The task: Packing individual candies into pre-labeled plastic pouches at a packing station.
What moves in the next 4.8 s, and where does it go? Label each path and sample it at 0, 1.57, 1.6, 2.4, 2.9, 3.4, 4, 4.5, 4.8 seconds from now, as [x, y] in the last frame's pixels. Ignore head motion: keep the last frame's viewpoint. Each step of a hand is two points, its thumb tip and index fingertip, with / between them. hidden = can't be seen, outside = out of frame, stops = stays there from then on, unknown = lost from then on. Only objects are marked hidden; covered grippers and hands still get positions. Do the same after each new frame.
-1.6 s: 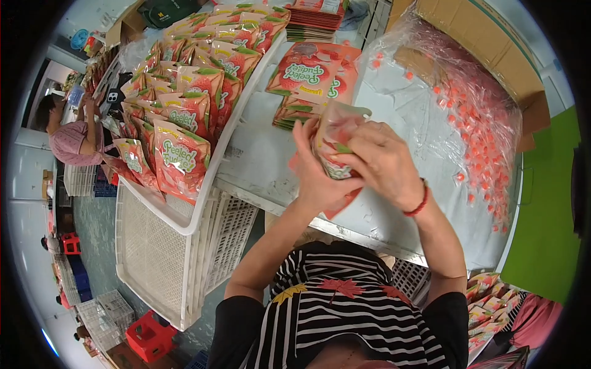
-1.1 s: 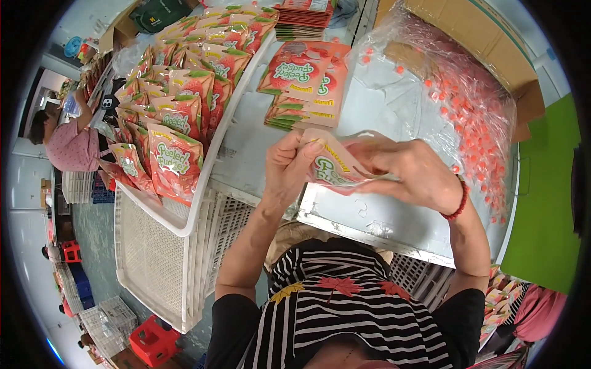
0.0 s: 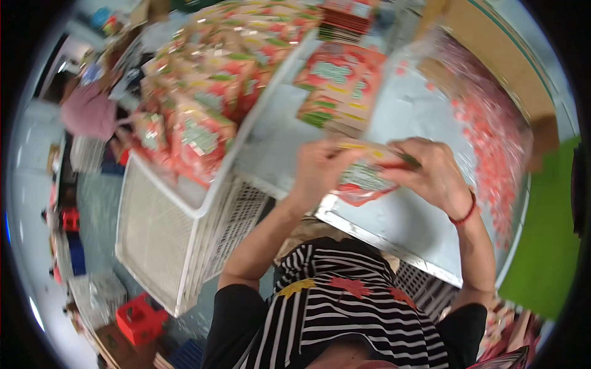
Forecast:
red Peeled Fudge pouch: [364, 173] [185, 119] [147, 127] [149, 139] [150, 141] [138, 140] [148, 149] stops
red Peeled Fudge pouch: [340, 70] [340, 70] [340, 70] [340, 70] [340, 70] [340, 70] [340, 70] [378, 101] [383, 128]
left hand: [362, 152]/[366, 146] [213, 174]/[194, 155] [187, 174]/[175, 157] [173, 157]/[153, 154] [177, 154]/[150, 151] [163, 144]/[136, 146] [322, 96]/[321, 85] [376, 138]/[370, 134] [387, 171]/[379, 168]
right hand: [390, 169]/[398, 155] [281, 175]/[270, 167] [300, 163]/[290, 158] [363, 162]/[358, 163] [363, 180]/[360, 179] [367, 194]/[365, 193] [376, 197]/[370, 196] [380, 183]/[376, 180] [392, 168]/[389, 174]

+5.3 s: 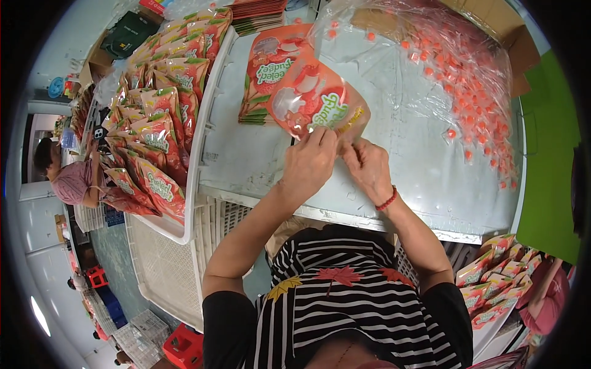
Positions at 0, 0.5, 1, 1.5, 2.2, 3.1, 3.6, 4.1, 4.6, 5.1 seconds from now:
red Peeled Fudge pouch: [317, 103] [319, 103] [328, 108] [335, 112] [363, 160] [350, 168] [344, 160] [268, 161] [258, 156] [256, 155]
bunch of wrapped red candies: hidden hidden hidden hidden hidden [476, 138] [463, 119] [395, 128] [392, 126] [389, 135]
left hand: [331, 139]/[328, 135] [340, 139]/[341, 117] [360, 164]/[378, 141] [365, 157]/[370, 136] [380, 211]/[393, 149] [366, 186]/[377, 151] [349, 181]/[315, 119] [280, 176]/[238, 139] [271, 174]/[227, 136] [271, 172]/[224, 138]
right hand: [346, 143]/[352, 153] [357, 142]/[359, 136] [370, 136]/[360, 130] [380, 146]/[367, 135] [380, 143]/[363, 128] [354, 172]/[345, 168] [447, 114]/[465, 102] [435, 119]/[430, 109] [397, 103]/[389, 95] [379, 144]/[388, 119]

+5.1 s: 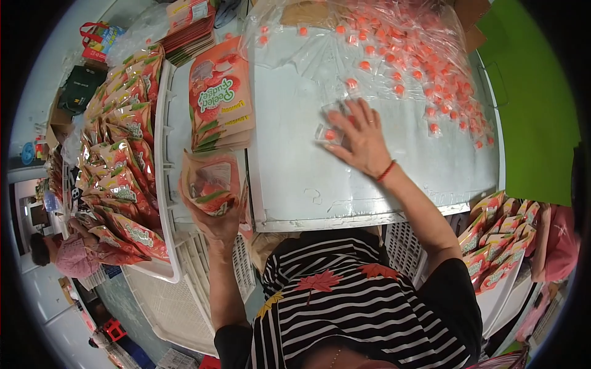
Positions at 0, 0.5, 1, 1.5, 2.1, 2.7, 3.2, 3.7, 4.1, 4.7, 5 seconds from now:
red Peeled Fudge pouch: [212, 186] [203, 195] [206, 187] [207, 186] [214, 180] [210, 190] [216, 186] [210, 188] stops
bunch of wrapped red candies: [340, 129] [290, 152] stops
bunch of wrapped red candies: hidden [385, 77] [372, 85] [366, 88] [357, 82] [300, 118] stops
bunch of wrapped red candies: hidden hidden hidden hidden hidden [366, 40] [360, 63] [361, 62] [358, 56] [354, 116] [347, 134]
left hand: [234, 197]/[179, 177] [229, 196]/[179, 188] [234, 191]/[182, 180] [231, 189]/[180, 179] [235, 185]/[189, 173] [233, 193]/[186, 182] [239, 189]/[193, 175] [233, 191]/[187, 180] [235, 189]/[188, 177] [232, 190]/[190, 180] [229, 192]/[186, 182]
right hand: [334, 140]/[337, 112] [325, 113]/[327, 91] [399, 69]/[391, 62] [393, 68]/[390, 57] [340, 97]/[345, 73] [343, 57]/[349, 44] [357, 74]/[355, 61] [384, 52]/[382, 45] [351, 52]/[352, 39] [355, 97]/[351, 89] [330, 73]/[325, 71]

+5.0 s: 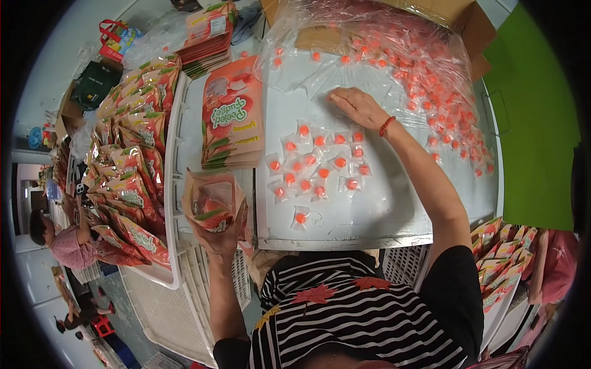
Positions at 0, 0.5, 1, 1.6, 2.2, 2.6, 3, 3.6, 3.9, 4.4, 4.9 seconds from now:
red Peeled Fudge pouch: [214, 202] [219, 196] [272, 177] [268, 184] [265, 174] [265, 164] [219, 183] [243, 180] [250, 175] [248, 176] [252, 156]
bunch of wrapped red candies: [294, 175] [294, 175] hidden hidden hidden hidden [292, 186] [297, 170] [282, 131] [257, 163] hidden
bunch of wrapped red candies: [351, 159] [343, 163] [336, 178] [301, 171] [287, 155] hidden hidden hidden hidden hidden hidden
left hand: [234, 207]/[193, 194] [243, 206]/[198, 191] [286, 194]/[246, 158] [283, 196]/[267, 158] [291, 187]/[247, 150] [278, 180]/[232, 149] [244, 194]/[185, 178] [259, 191]/[210, 172] [269, 187]/[223, 165] [279, 182]/[235, 157] [271, 169]/[224, 146]
right hand: [338, 98]/[334, 95] [333, 170]/[328, 138] [329, 177]/[328, 167] [302, 170]/[305, 160] [284, 142]/[281, 134] [291, 140]/[289, 123] [286, 225]/[275, 189] [282, 167]/[286, 165] [286, 109]/[279, 116] [253, 148]/[257, 145] [323, 122]/[323, 117]

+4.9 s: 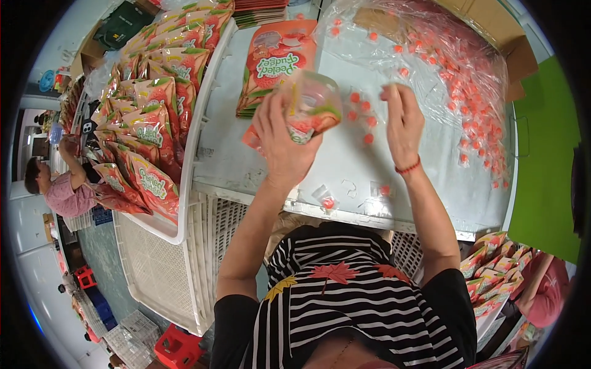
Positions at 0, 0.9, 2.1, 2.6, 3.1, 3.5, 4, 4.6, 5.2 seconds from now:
red Peeled Fudge pouch: [303, 111] [262, 127] [292, 123] [311, 125] [300, 120] [290, 120] [295, 121] [295, 116] [315, 145]
bunch of wrapped red candies: [362, 114] [362, 114] [363, 96] [347, 80] [324, 100] hidden hidden hidden hidden
single wrapped red candy: hidden hidden hidden hidden hidden [338, 83] [339, 85] [314, 108] hidden
left hand: [317, 131]/[279, 93] [280, 145]/[227, 119] [305, 144]/[267, 106] [327, 146]/[296, 101] [325, 138]/[288, 96] [314, 141]/[261, 101] [324, 142]/[256, 107] [325, 139]/[252, 101] [274, 111]/[292, 107]
right hand: [385, 96]/[383, 92] [375, 177]/[408, 147] [349, 80]/[354, 87] [345, 51]/[339, 75] [321, 96]/[321, 83] [367, 82]/[359, 64] [336, 92]/[334, 80] [312, 136]/[318, 118] [357, 145]/[373, 128]

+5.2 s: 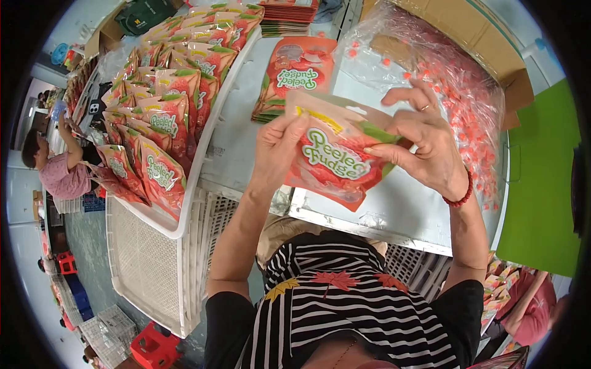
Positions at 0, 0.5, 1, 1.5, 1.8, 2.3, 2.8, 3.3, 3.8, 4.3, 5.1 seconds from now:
red Peeled Fudge pouch: [336, 152] [346, 157] [346, 180] [349, 191] [310, 152] [324, 104] [322, 114] [302, 125] [133, 210] [143, 193] [148, 193]
left hand: [302, 118]/[317, 117] [322, 140]/[329, 126] [337, 152]/[342, 144] [340, 163]/[343, 156] [290, 128]/[288, 118] [295, 157]/[315, 160] [306, 174]/[314, 165] [298, 173]/[296, 150] [242, 244]/[250, 241] [172, 219]/[178, 215] [288, 116]/[287, 104]
right hand: [374, 155]/[389, 141] [381, 145]/[392, 130] [367, 166]/[371, 153] [359, 170]/[368, 161] [345, 150]/[348, 148] [380, 101]/[366, 101] [382, 105]/[377, 105] [354, 98]/[348, 98] [148, 182]/[154, 172] [144, 183]/[155, 170] [311, 194]/[307, 189]

